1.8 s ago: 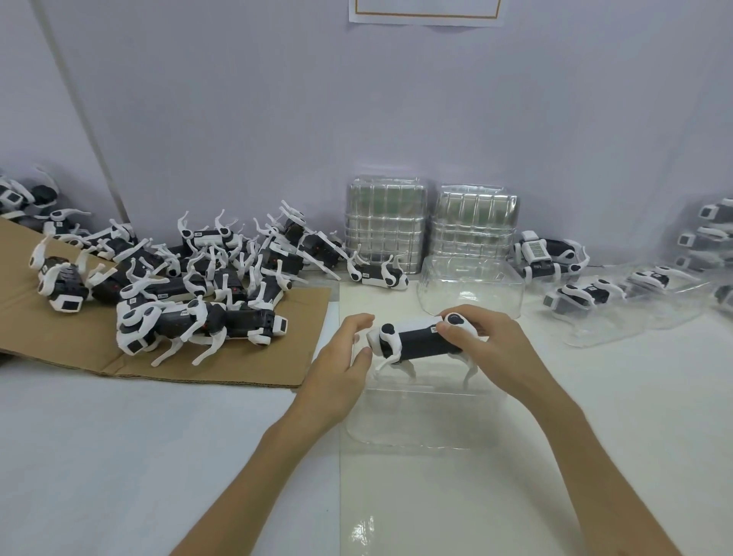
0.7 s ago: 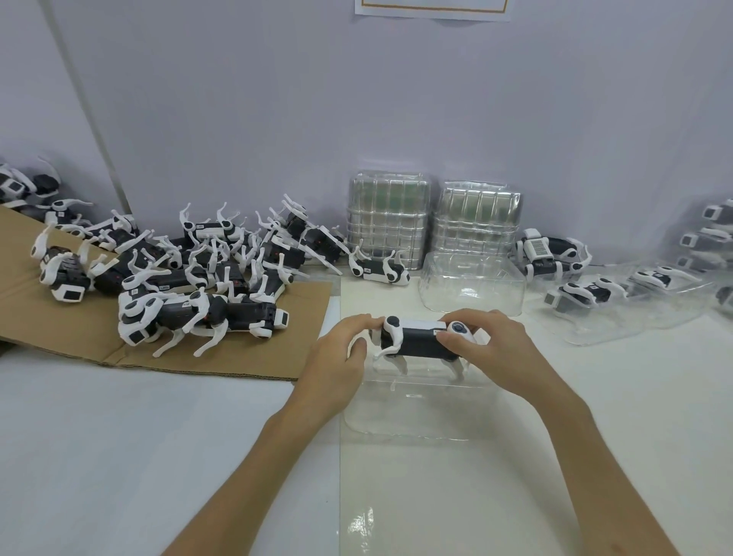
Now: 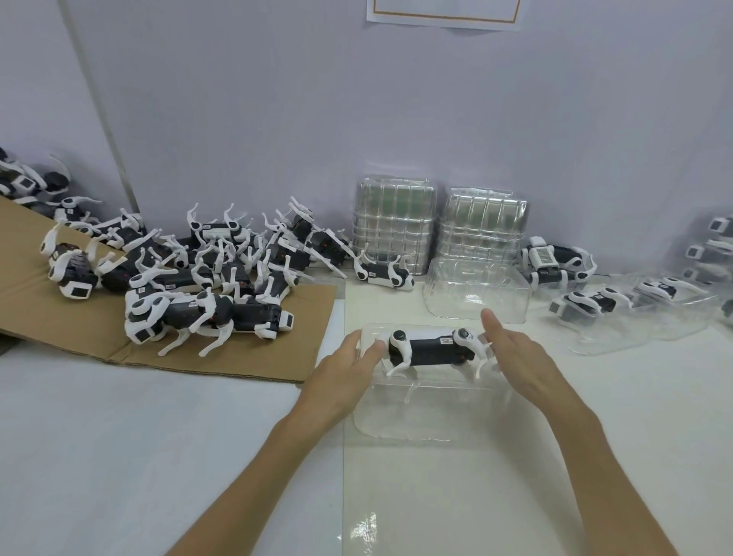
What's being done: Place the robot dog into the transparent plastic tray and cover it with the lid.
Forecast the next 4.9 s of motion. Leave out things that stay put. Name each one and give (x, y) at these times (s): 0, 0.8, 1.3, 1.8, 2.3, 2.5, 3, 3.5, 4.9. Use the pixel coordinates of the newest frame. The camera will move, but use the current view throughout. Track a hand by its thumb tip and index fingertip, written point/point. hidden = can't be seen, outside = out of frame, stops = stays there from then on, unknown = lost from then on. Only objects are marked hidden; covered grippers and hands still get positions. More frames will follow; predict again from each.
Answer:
black and white robot dog: (433, 351) (411, 321) (411, 323) (400, 333) (495, 276) (453, 317) (445, 392) (458, 420) (461, 294)
transparent plastic tray: (431, 387) (414, 336) (413, 337) (399, 342) (377, 326) (365, 331) (386, 356) (391, 363) (391, 363)
left hand: (380, 335)/(374, 331) (374, 317)/(353, 295) (375, 313)/(352, 300) (345, 306)/(340, 295) (325, 305)/(305, 306) (350, 314)/(305, 305) (362, 328)/(345, 317) (375, 334)/(347, 292) (361, 306)/(367, 341)
right hand: (487, 305)/(472, 341) (457, 312)/(458, 284) (455, 313)/(456, 293) (404, 362)/(410, 314) (487, 289)/(503, 289) (460, 318)/(452, 325) (458, 312)/(442, 330) (475, 323)/(446, 337) (477, 314)/(467, 298)

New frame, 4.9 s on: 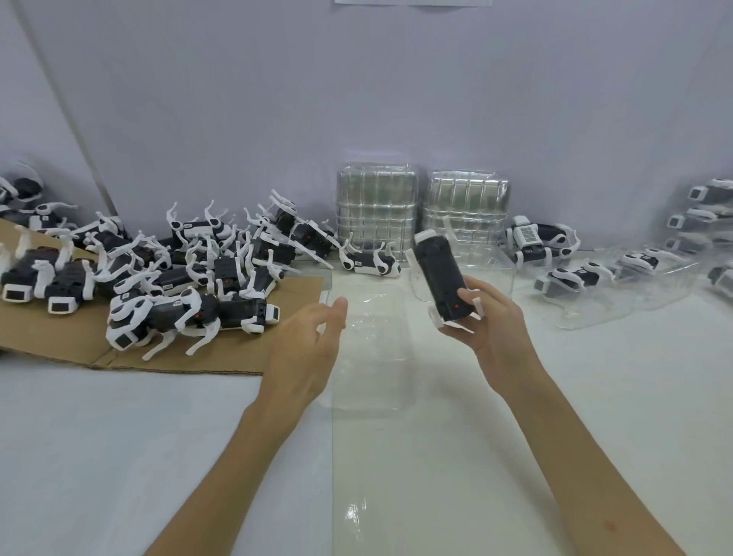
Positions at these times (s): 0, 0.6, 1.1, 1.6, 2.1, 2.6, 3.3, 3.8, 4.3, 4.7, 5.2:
black and white robot dog: (442, 276) (418, 295) (406, 321) (407, 326) (398, 330) (399, 350) (385, 319) (396, 309) (398, 315) (400, 335) (596, 277)
transparent plastic tray: (369, 352) (398, 369) (409, 364) (409, 366) (400, 373) (398, 380) (389, 332) (399, 317) (396, 318) (404, 358) (610, 289)
left hand: (341, 294)/(350, 329) (397, 357)/(395, 345) (373, 329)/(382, 319) (370, 329)/(386, 316) (330, 305)/(329, 291) (337, 326)/(342, 314) (330, 298)/(334, 284) (374, 337)/(332, 280) (375, 331)/(343, 289) (351, 327)/(342, 306) (381, 337)/(395, 324)
right hand: (459, 295)/(448, 280) (434, 312)/(428, 280) (427, 324)/(418, 304) (421, 319)/(419, 309) (420, 329)/(412, 316) (416, 342)/(397, 334) (439, 304)/(429, 279) (436, 313)/(449, 264) (441, 301)/(446, 286) (414, 327)/(402, 331) (427, 302)/(412, 281)

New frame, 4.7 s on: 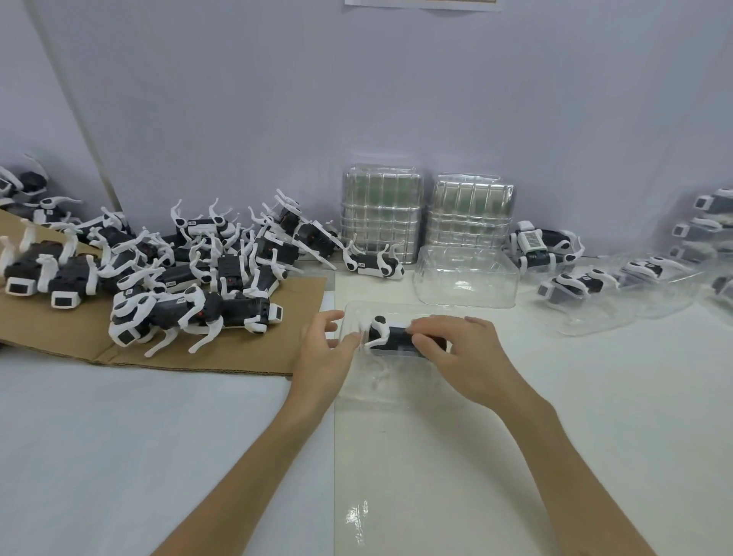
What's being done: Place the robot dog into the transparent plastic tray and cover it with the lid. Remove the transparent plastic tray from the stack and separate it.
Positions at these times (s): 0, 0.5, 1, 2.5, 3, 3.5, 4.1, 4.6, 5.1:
black and white robot dog: (403, 338) (605, 284) stops
transparent plastic tray: (407, 361) (619, 296) stops
transparent plastic tray: hidden hidden hidden hidden (448, 300) (378, 302) (378, 310) stops
transparent plastic tray: hidden hidden hidden hidden (447, 298) (377, 297) (378, 306) (372, 308) (371, 305)
small stack of transparent plastic trays: (466, 276) (466, 276) (466, 276) (466, 276) (446, 294) (375, 292) (377, 301) (372, 303) (369, 300)
left hand: (355, 329)/(347, 308) (385, 340)/(400, 326) (353, 337)/(369, 330) (363, 347)/(379, 342) (374, 344)/(383, 341) (369, 323)/(388, 317) (369, 322)/(381, 319) (372, 324)/(369, 326) (375, 326)/(369, 328)
right hand: (419, 330)/(406, 333) (433, 306)/(418, 284) (371, 329)/(382, 304) (474, 303)/(470, 278) (434, 306)/(435, 298) (386, 317)/(381, 310) (379, 329)/(373, 313) (377, 330)/(374, 312) (374, 330)/(376, 321)

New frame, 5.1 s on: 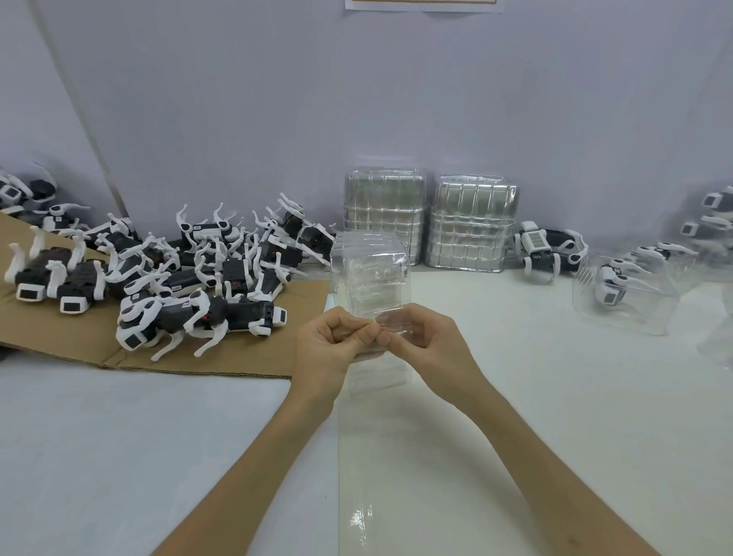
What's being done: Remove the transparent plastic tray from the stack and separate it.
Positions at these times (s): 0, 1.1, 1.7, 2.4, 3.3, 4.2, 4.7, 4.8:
transparent plastic tray: (376, 312) (393, 304) (471, 278) (410, 352) stops
transparent plastic tray: (373, 307) (385, 301) (358, 308) (337, 251) (378, 263) (379, 265) (366, 263) (375, 250)
small stack of transparent plastic trays: (371, 303) (383, 297) (349, 306) (320, 249) (363, 260) (364, 261) (354, 262) (359, 250)
left hand: (378, 329)/(372, 331) (359, 299)/(384, 302) (308, 290)/(323, 288) (326, 286)/(331, 284) (382, 324)/(392, 316) (381, 315)/(393, 307) (386, 309)/(378, 311) (385, 304)/(388, 301)
right hand: (377, 333)/(378, 324) (400, 312)/(400, 303) (471, 317)/(460, 287) (390, 323)/(404, 279) (389, 318)/(396, 280) (376, 325)/(390, 298) (382, 313)/(393, 289) (386, 311)/(401, 283)

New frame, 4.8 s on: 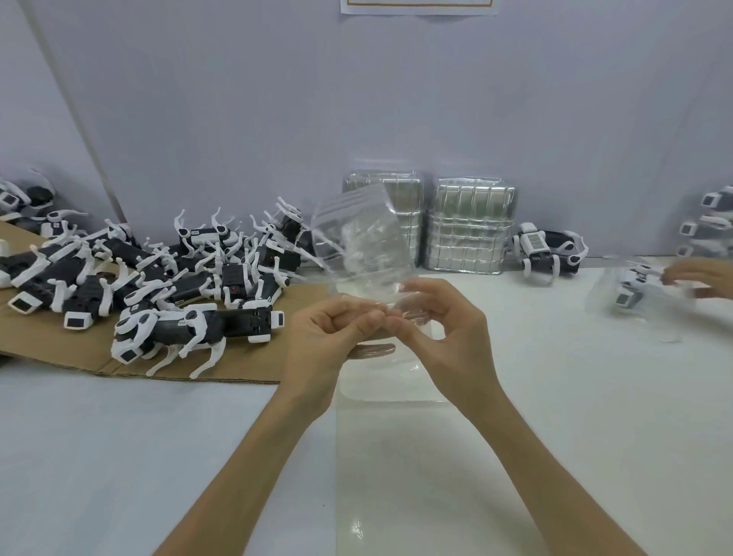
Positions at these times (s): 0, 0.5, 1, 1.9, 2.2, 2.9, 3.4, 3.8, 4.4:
transparent plastic tray: (403, 360) (403, 360) (403, 360) (403, 360) (403, 360) (403, 360) (386, 353) (376, 344) (393, 312)
transparent plastic tray: (371, 254) (379, 244) (531, 236) (499, 289) stops
small stack of transparent plastic trays: (355, 254) (347, 249) (316, 259) (327, 257) (339, 255) (475, 242) (494, 273) (501, 282) (501, 282)
left hand: (381, 308)/(384, 305) (371, 301)/(371, 304) (273, 273)/(286, 273) (290, 279)/(296, 276) (305, 283)/(312, 283) (361, 336)/(355, 321) (359, 333)/(352, 319) (323, 313)/(318, 305) (345, 334)/(327, 294)
right hand: (383, 315)/(397, 287) (403, 303)/(414, 278) (509, 289)/(518, 258) (499, 319)/(483, 309) (455, 293)/(446, 278) (540, 257)/(542, 243) (488, 215)/(471, 203) (444, 313)/(420, 318) (437, 333)/(424, 298)

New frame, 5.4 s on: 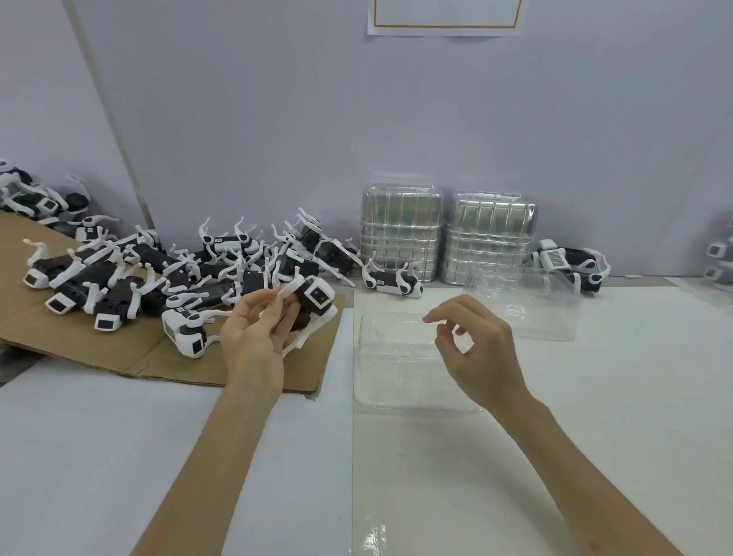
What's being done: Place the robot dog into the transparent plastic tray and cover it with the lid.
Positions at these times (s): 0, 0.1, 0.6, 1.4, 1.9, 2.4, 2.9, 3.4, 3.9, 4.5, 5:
transparent plastic tray: (419, 361) (419, 361) (419, 361) (419, 361) (417, 372) (424, 375) (422, 376) (422, 376) (425, 372) (416, 336) (422, 340)
black and white robot dog: (295, 307) (289, 305) (292, 299) (432, 279) (417, 333) (422, 341) (424, 346) (428, 353) (425, 348) (420, 329) (430, 334)
left hand: (279, 300)/(277, 294) (267, 304)/(267, 299) (265, 303)/(265, 299) (365, 337)/(374, 327) (358, 344)/(372, 315) (357, 351)/(392, 327) (358, 354)/(402, 345) (372, 356)/(401, 341) (375, 353)/(373, 322) (404, 358)/(364, 314) (408, 364)/(363, 303)
right hand: (443, 325)/(427, 321) (444, 326)/(428, 325) (446, 327)/(429, 328) (456, 300)/(456, 277) (437, 329)/(439, 331) (442, 339)/(446, 340) (444, 345)/(446, 341) (448, 327)/(453, 324) (463, 321)/(460, 328) (455, 325)/(458, 288) (465, 335)/(473, 300)

